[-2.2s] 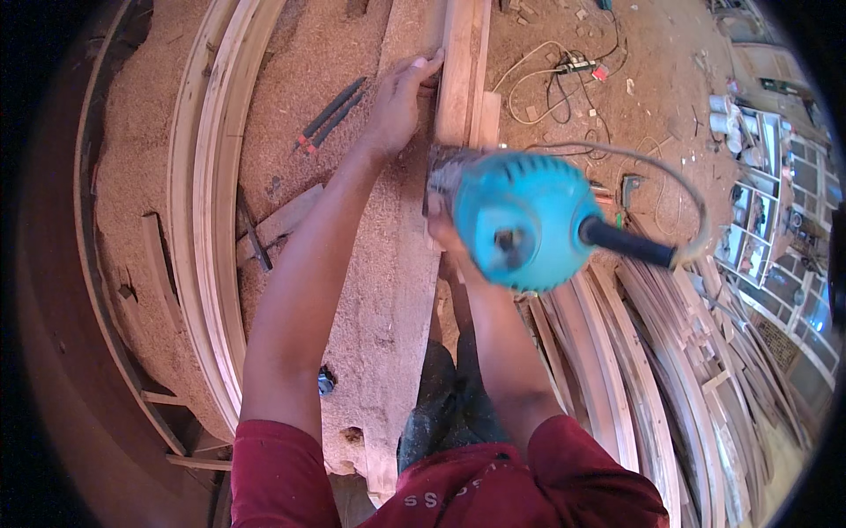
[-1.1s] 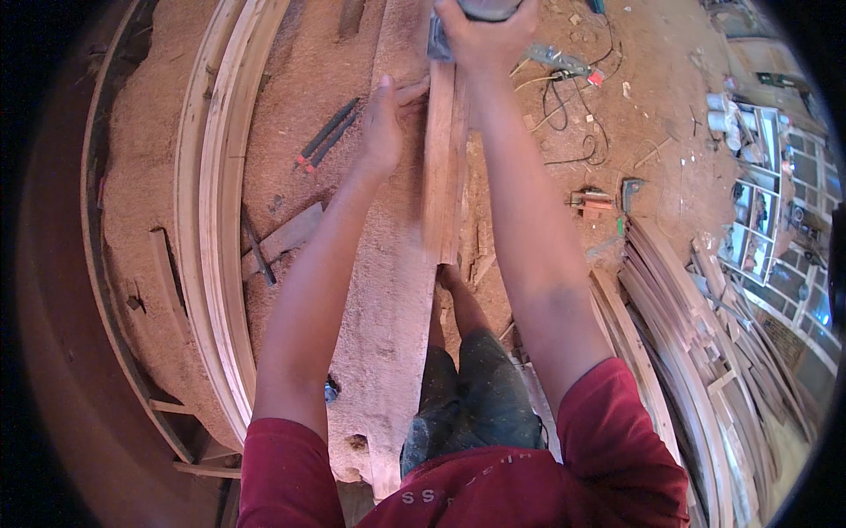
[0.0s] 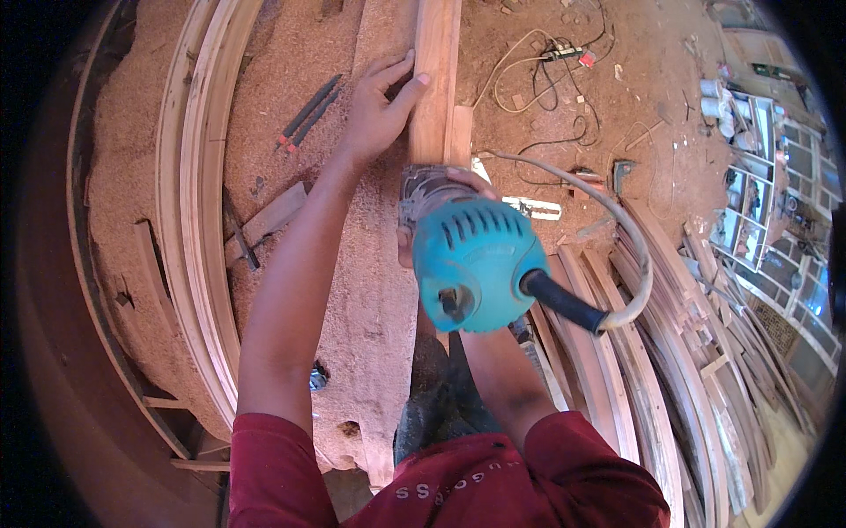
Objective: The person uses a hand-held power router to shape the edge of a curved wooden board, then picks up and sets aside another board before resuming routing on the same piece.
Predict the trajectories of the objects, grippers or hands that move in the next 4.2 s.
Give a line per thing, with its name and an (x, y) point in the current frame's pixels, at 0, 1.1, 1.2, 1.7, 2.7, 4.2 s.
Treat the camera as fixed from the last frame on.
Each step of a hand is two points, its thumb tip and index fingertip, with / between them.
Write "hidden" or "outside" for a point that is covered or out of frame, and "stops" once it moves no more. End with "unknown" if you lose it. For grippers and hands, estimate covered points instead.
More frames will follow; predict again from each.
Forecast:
teal hand-held power router: (469, 248) (453, 308) (456, 307) (483, 119) outside hidden
long wooden board: (436, 73) (432, 89) (435, 89) (439, 34) (424, 51) outside
left hand: (423, 76)/(413, 55) (412, 71)/(413, 55) (413, 71)/(415, 55) (372, 52)/(414, 59) (425, 70)/(413, 73) (436, 145)/(404, 120)
right hand: (452, 205)/(455, 169) (431, 265)/(466, 244) (431, 264)/(466, 243) (414, 123)/(439, 99) outside unknown

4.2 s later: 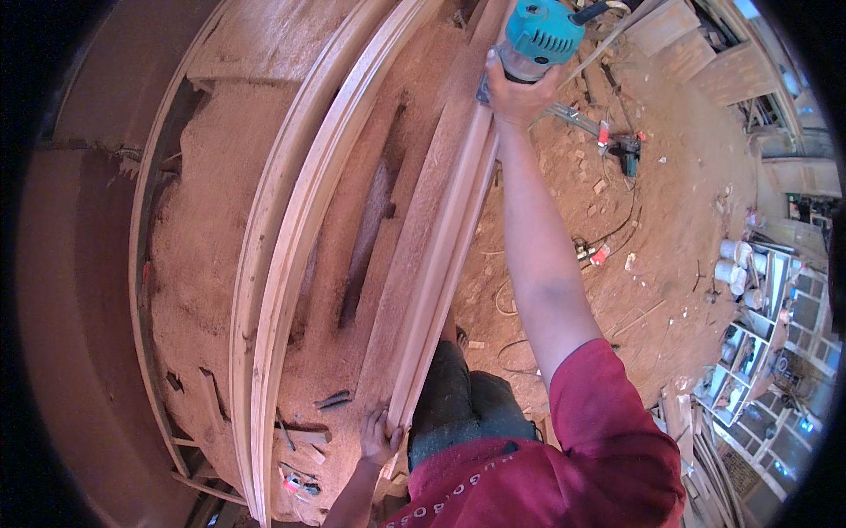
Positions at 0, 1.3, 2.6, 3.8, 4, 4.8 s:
teal hand-held power router: (535, 42) (717, 313) (734, 162) (734, 148) (731, 146) (739, 178)
long wooden board: (452, 231) (437, 164) (438, 198) (557, 442) (542, 487) hidden
left hand: (402, 428)/(386, 412) (385, 413)/(353, 400) (376, 415)/(366, 383) outside unknown
right hand: (491, 52)/(545, 48) (724, 299)/(713, 287) (739, 145)/(724, 138) (731, 127)/(717, 120) (730, 130)/(716, 122) (737, 160)/(724, 153)

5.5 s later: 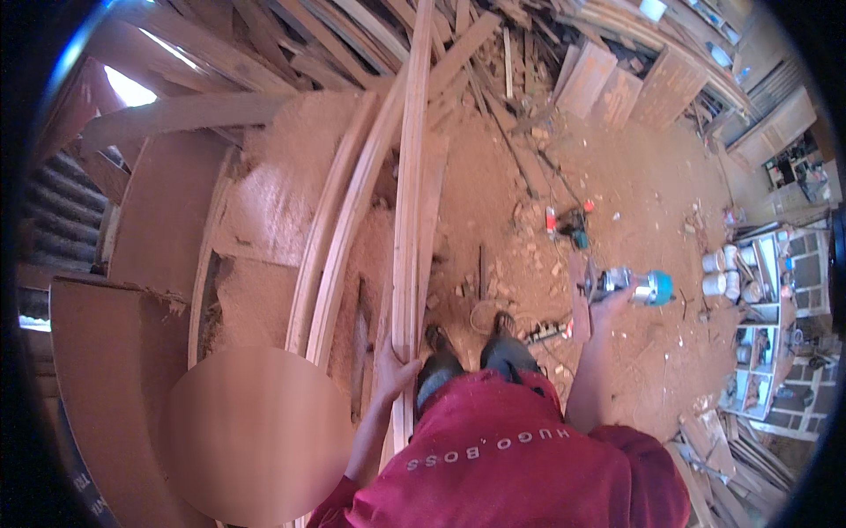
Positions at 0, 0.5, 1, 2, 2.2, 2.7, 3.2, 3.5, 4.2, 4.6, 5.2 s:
teal hand-held power router: (634, 286) (601, 261) (468, 239) (416, 294) (415, 281) (435, 239) (440, 151) (441, 125) (446, 79) (451, 143) (451, 151)
long wooden board: (407, 251) (412, 268) (417, 278) (431, 268) (432, 264) (421, 303) (428, 278) (431, 271) (447, 260) (436, 264) (427, 233)
left hand: (410, 362)/(386, 331) (408, 377)/(387, 353) (406, 417)/(385, 397) (417, 388)/(401, 355) (418, 391)/(399, 359) (417, 377)/(395, 344) (417, 379)/(395, 347) (419, 382)/(396, 350) (423, 389)/(398, 361) (420, 380)/(396, 355) (428, 283)/(405, 253)
right hand: (623, 281)/(614, 277) (577, 257)/(588, 255) (435, 250)/(468, 236) (418, 281)/(420, 268) (422, 269)/(422, 256) (416, 227)/(424, 216) (410, 163)/(433, 151) (413, 139)/(445, 124) (424, 89)/(453, 77) (417, 150)/(444, 137) (419, 152)/(433, 140)

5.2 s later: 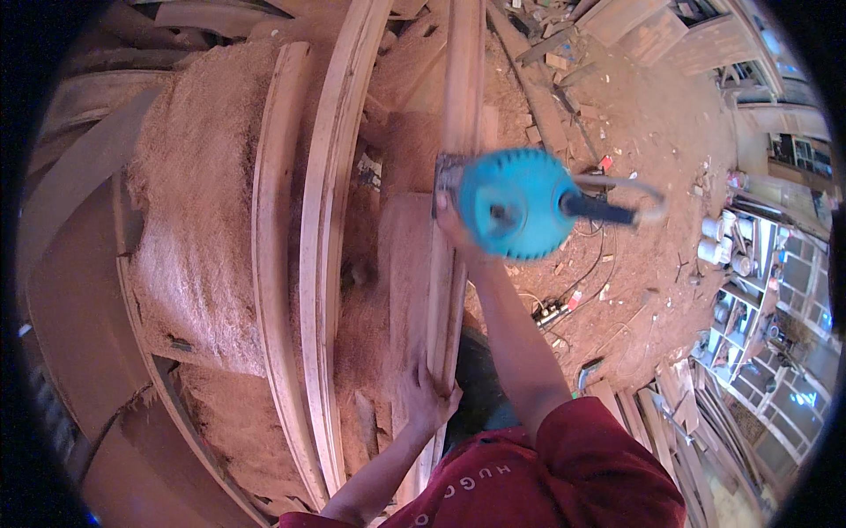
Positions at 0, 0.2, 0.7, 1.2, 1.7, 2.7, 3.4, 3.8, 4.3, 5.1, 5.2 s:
teal hand-held power router: (505, 201) (521, 61) outside outside (506, 108) (513, 396) (442, 471) (453, 458) (466, 381) (495, 180) (499, 144)
long wooden board: (446, 304) (451, 280) (458, 268) (455, 263) (439, 276) (425, 383) (435, 371) (441, 361) (435, 380) (451, 319) (453, 314)
left hand: (455, 387)/(420, 354) (456, 389)/(422, 356) (456, 393)/(424, 362) (456, 397)/(423, 369) (453, 399)/(413, 372) (419, 455)/(399, 440) (439, 473)/(419, 456) (440, 476)/(416, 460) (439, 477)/(415, 462) (445, 481)/(418, 466) (445, 481)/(419, 466)
right hand: (436, 193)/(466, 165) (448, 91)/(502, 71) outside outside outside (464, 406)/(492, 385) (424, 465)/(435, 453) (422, 445)/(440, 434) (419, 385)/(462, 375) (424, 204)/(512, 167) (433, 170)/(517, 135)

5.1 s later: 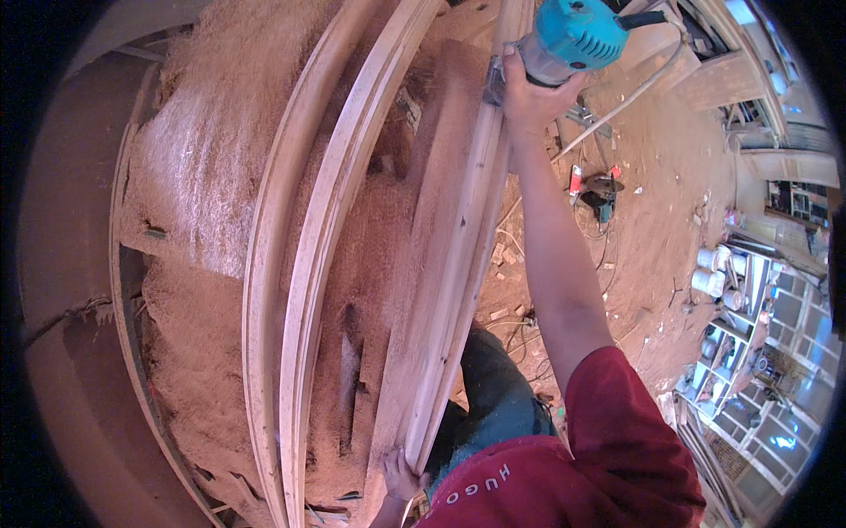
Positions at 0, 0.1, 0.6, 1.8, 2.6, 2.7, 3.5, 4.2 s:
teal hand-held power router: (562, 42) (564, 25) outside (432, 498) (427, 484) (430, 480) (472, 367) (452, 433)
long wooden board: (459, 277) (462, 272) (474, 267) (422, 418) (423, 385) (425, 378) (422, 377) (407, 412)
left hand: (430, 473)/(399, 450) (430, 472)/(400, 450) (430, 475)/(402, 457) (402, 515)/(386, 499) stops
right hand: (501, 48)/(573, 43) (511, 30)/(575, 29) outside (400, 497)/(425, 485) (415, 479)/(425, 472) (412, 476)/(424, 468) (432, 369)/(495, 351) (414, 441)/(470, 423)

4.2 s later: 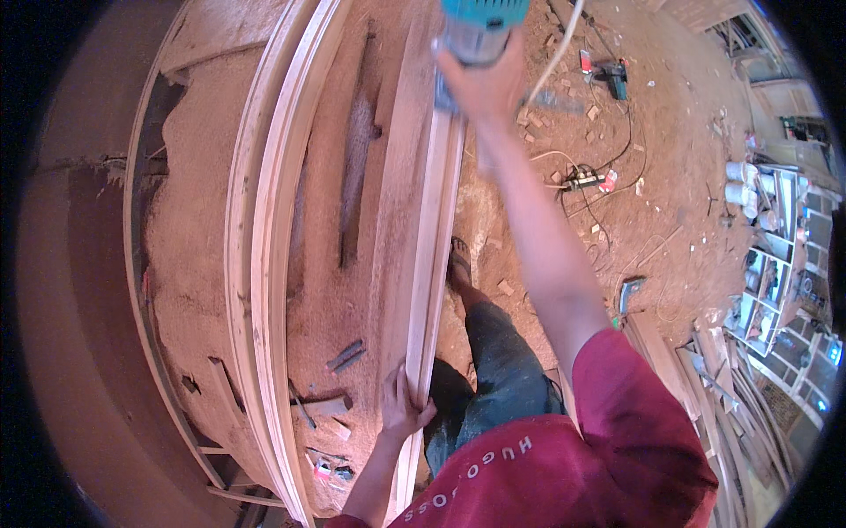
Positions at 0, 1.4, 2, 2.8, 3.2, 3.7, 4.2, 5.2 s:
teal hand-held power router: (478, 26) (452, 391) (455, 179) (565, 362) (454, 484) (415, 513) (407, 517) (410, 507)
long wooden board: (435, 211) (447, 281) (435, 280) (417, 326) (417, 382) (413, 419) (411, 430) (408, 427)
left hand: (433, 402)/(401, 367) (418, 466)/(396, 442) (419, 466)/(396, 446) (427, 390)/(396, 360) (420, 373)/(404, 343) (409, 409)/(399, 388) (408, 413)/(403, 394) (409, 413)/(404, 393)
right hand: (432, 48)/(496, 17) (405, 386)/(427, 355) (416, 169)/(492, 137) (511, 367)/(568, 343) (422, 480)/(448, 462) (408, 501)/(419, 500) (404, 507)/(411, 506) (414, 490)/(415, 483)

